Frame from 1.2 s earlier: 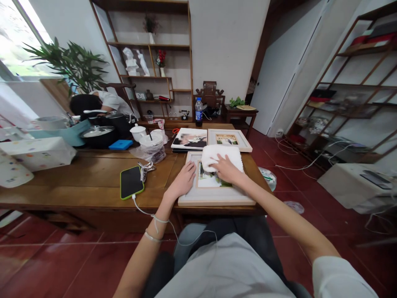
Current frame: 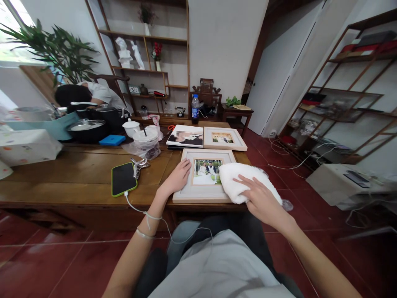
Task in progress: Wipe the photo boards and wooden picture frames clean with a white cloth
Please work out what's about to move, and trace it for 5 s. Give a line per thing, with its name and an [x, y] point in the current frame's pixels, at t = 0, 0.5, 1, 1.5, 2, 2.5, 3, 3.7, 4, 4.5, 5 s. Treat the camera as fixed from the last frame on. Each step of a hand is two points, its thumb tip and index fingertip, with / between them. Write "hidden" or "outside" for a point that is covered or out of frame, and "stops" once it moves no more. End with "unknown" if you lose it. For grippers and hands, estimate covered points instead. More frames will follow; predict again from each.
white fluffy cloth: [246, 182] [203, 146] [234, 157] [226, 187] [226, 165] [228, 162] [227, 176] [231, 178] [230, 189] [227, 152] [222, 189]
right hand: [251, 200]/[234, 196] [210, 157]/[196, 154] [234, 165]/[222, 164] [226, 203]/[209, 197] [227, 178]/[214, 171] [226, 174]/[215, 172] [225, 192]/[212, 183] [226, 192]/[214, 184] [230, 207]/[214, 195] [225, 162]/[215, 156] [223, 206]/[206, 198]

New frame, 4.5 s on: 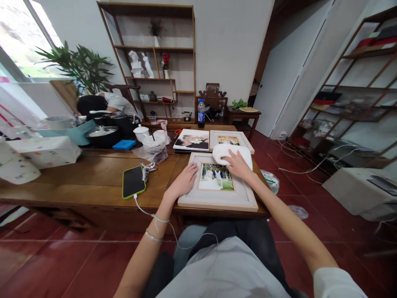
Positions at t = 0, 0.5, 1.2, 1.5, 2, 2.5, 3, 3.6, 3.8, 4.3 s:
white fluffy cloth: [233, 156] [228, 194] [226, 160] [229, 191] [230, 158] [221, 185] [229, 164] [218, 188] [220, 194] [223, 166]
right hand: [230, 166]/[221, 160] [229, 212]/[212, 203] [227, 171]/[213, 168] [230, 204]/[216, 201] [233, 173]/[219, 162] [224, 197]/[207, 193] [231, 175]/[216, 171] [212, 206]/[205, 204] [218, 208]/[204, 207] [224, 178]/[210, 171]

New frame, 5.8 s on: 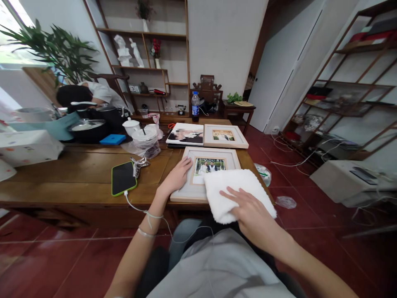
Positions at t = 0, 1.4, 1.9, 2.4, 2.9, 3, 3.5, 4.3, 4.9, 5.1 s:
white fluffy cloth: [238, 195] [234, 165] [233, 162] [245, 172] [237, 152] [233, 147] [238, 181] [230, 158] [225, 168] [223, 151]
right hand: [244, 216]/[226, 214] [233, 180]/[221, 171] [231, 174]/[223, 170] [250, 187]/[244, 188] [235, 163]/[230, 160] [235, 158]/[229, 153] [240, 198]/[232, 198] [227, 171]/[220, 168] [221, 183]/[211, 175] [223, 164]/[211, 158]

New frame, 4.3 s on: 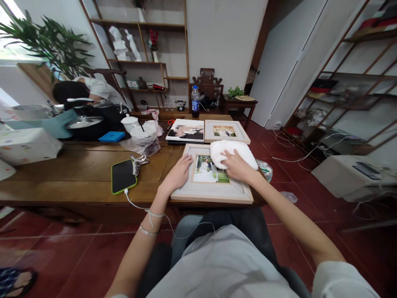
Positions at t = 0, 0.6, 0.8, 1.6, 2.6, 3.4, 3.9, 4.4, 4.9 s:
white fluffy cloth: [233, 155] [228, 165] [225, 148] [223, 184] [213, 186] [211, 170] [204, 121] [205, 148] [235, 152]
right hand: [230, 168]/[222, 165] [224, 181]/[213, 173] [225, 161]/[213, 155] [220, 203]/[208, 198] [205, 200]/[200, 197] [202, 185]/[199, 185] [214, 144]/[201, 142] [210, 157]/[203, 161] [233, 163]/[228, 166]

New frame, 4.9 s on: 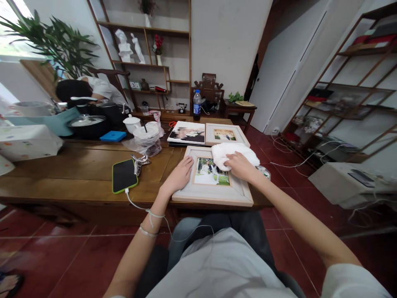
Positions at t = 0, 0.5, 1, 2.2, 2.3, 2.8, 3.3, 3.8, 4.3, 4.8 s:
white fluffy cloth: [234, 156] [203, 148] [242, 153] [237, 167] [238, 177] [237, 165] [237, 162] [240, 178] [235, 160] [235, 176]
right hand: [233, 166]/[228, 168] [200, 157]/[194, 157] [238, 159]/[232, 162] [227, 178]/[224, 179] [228, 189]/[225, 190] [232, 177]/[222, 170] [229, 173]/[221, 168] [233, 192]/[223, 182] [226, 171]/[219, 165] [229, 190]/[219, 183]

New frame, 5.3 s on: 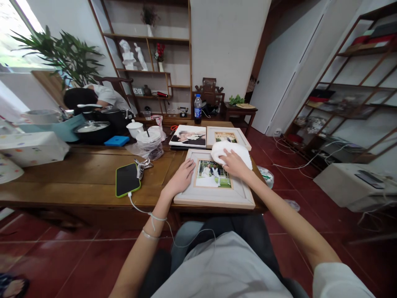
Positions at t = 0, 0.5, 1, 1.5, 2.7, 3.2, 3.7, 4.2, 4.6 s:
white fluffy cloth: [231, 155] [233, 189] [229, 157] [228, 179] [229, 188] [225, 156] [224, 187] [222, 152] [218, 179]
right hand: [225, 165]/[218, 159] [229, 208]/[215, 200] [225, 167]/[216, 161] [221, 194]/[211, 188] [224, 207]/[211, 200] [222, 168]/[212, 162] [220, 203]/[208, 199] [221, 164]/[210, 158] [214, 192]/[202, 190]

